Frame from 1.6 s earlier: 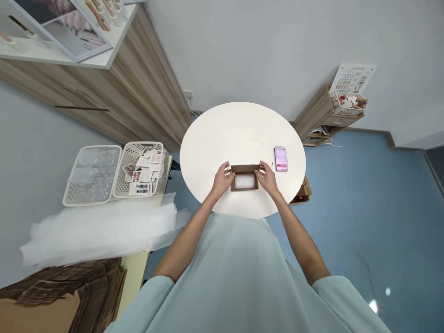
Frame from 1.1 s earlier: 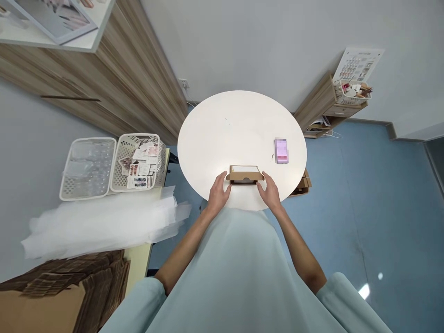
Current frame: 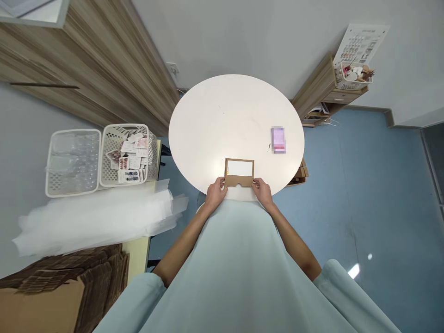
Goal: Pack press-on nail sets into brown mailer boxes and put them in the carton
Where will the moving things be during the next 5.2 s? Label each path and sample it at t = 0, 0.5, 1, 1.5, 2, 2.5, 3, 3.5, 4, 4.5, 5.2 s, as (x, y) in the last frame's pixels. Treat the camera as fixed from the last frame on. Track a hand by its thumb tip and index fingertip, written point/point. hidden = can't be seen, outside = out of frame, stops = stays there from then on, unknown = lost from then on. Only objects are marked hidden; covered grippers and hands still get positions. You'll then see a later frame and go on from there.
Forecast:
brown cardboard mailer box: (239, 172) (239, 171) (241, 176) (240, 178) (239, 180) (239, 179) (240, 182) (249, 192) (282, 210) (317, 194) (313, 176)
left hand: (225, 186)/(226, 178) (225, 183)/(222, 171) (226, 174)/(224, 173) (227, 176)/(226, 176) (227, 181)/(223, 180) (227, 179)/(225, 176) (227, 181)/(226, 177) (241, 200)/(236, 196) (274, 220)/(269, 213) (311, 198)/(305, 195) (317, 176)/(312, 176)
right hand: (253, 184)/(251, 181) (251, 182)/(252, 176) (259, 174)/(255, 179) (256, 176)/(254, 178) (254, 175)/(254, 176) (255, 175)/(251, 172) (256, 179)/(253, 175) (265, 199)/(262, 193) (303, 220)/(297, 211) (336, 201)/(331, 200) (319, 178)/(321, 178)

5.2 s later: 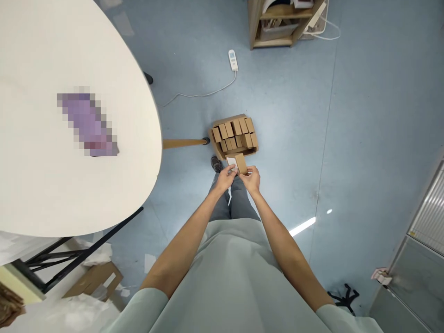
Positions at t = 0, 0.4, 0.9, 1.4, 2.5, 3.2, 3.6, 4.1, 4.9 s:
brown cardboard mailer box: (237, 165) (238, 147) (239, 144) (235, 146) (235, 146) (235, 146) hidden hidden hidden
left hand: (238, 169)/(236, 165) (238, 152)/(239, 149) (239, 150)/(239, 144) (238, 159)/(238, 154) (172, 262)/(186, 231) outside outside outside outside
right hand: (239, 173)/(245, 169) (237, 153)/(242, 153) (238, 151)/(242, 147) (243, 156)/(247, 153) (214, 236)/(224, 225) outside outside outside outside

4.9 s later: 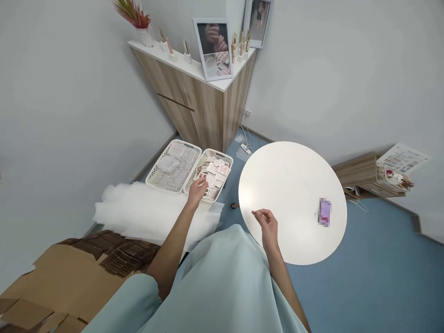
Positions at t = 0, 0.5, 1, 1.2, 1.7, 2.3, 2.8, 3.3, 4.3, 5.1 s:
card of pink and dark press-on nails: hidden hidden (212, 171) (235, 183) (286, 214) (295, 220) (288, 218) (280, 214) (278, 213) (282, 224)
left hand: (209, 182)/(208, 179) (208, 170)/(208, 171) (209, 175)/(210, 180) (230, 186)/(228, 192) (282, 215)/(274, 221) (290, 217)/(281, 218) (285, 214)/(279, 210) (277, 212)/(271, 201) (278, 216)/(272, 206) (286, 224)/(285, 215)
right hand: (258, 211)/(258, 213) (256, 219)/(255, 221) (262, 218)/(260, 221) (269, 215)/(265, 217) (295, 217)/(290, 219) (308, 223)/(303, 225) (297, 230)/(292, 227) (289, 224)/(286, 221) (284, 223)/(281, 226) (286, 226)/(280, 231)

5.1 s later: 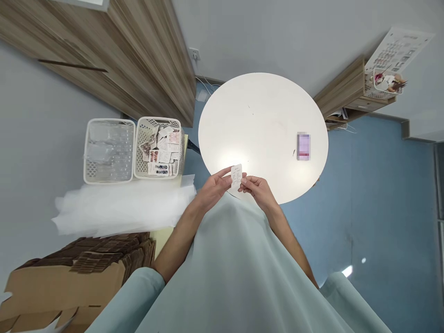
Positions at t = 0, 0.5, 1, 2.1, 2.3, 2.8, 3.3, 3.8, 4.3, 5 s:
card of pink and dark press-on nails: (236, 179) (232, 172) (234, 170) (235, 183) (237, 174) (243, 177) (247, 177) (241, 175) (223, 176) (220, 172)
left hand: (233, 178)/(240, 167) (235, 175)/(229, 162) (227, 172)/(224, 166) (236, 173)/(234, 161) (231, 170)/(228, 160) (240, 186)/(236, 177) (243, 186)/(238, 177) (238, 183)/(233, 174) (218, 184)/(216, 178) (176, 182)/(178, 174)
right hand: (241, 179)/(240, 185) (233, 181)/(235, 185) (244, 175)/(244, 179) (247, 177)/(247, 182) (247, 177)/(247, 180) (253, 170)/(252, 176) (257, 171)/(255, 177) (241, 182)/(242, 163) (223, 182)/(220, 170) (214, 177)/(213, 164)

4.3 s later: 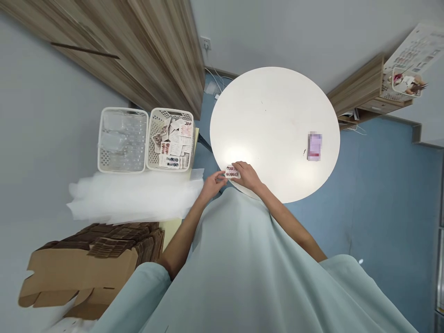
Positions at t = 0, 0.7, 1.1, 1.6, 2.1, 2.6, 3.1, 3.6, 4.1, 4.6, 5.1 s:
clear hinged plastic case: hidden (104, 143) (104, 143) (108, 142) (117, 142) (214, 167) (265, 179) (283, 187) (278, 188) (260, 186) (248, 177)
left hand: (229, 179)/(226, 173) (189, 175)/(190, 167) (132, 160)/(127, 151) (118, 143)/(107, 138) (132, 144)/(110, 131) (215, 178)/(211, 155) (265, 192)/(261, 169) (284, 199)/(281, 176) (279, 201)/(276, 177) (258, 188)/(255, 172) (243, 178)/(244, 173)
right hand: (233, 178)/(231, 166) (224, 172)/(224, 159) (189, 166)/(187, 147) (178, 170)/(177, 150) (181, 172)/(180, 153) (209, 172)/(214, 154) (261, 184)/(265, 163) (280, 194)/(281, 170) (276, 197)/(277, 171) (272, 196)/(272, 176) (257, 193)/(253, 193)

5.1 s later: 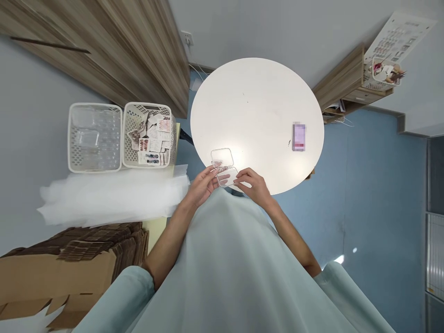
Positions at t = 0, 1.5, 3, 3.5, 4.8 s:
card of pink and dark press-on nails: hidden (230, 167) (234, 174) (226, 182) (227, 170)
clear hinged plastic case: (225, 167) (195, 170) (234, 166) (225, 173) (227, 169)
left hand: (219, 169)/(222, 165) (192, 170)/(195, 164) (228, 164)/(232, 159) (218, 172)/(224, 166) (220, 163)/(224, 158)
right hand: (235, 183)/(232, 184) (233, 166)/(234, 163) (241, 165)/(240, 163) (230, 147)/(232, 159) (234, 178)/(237, 180)

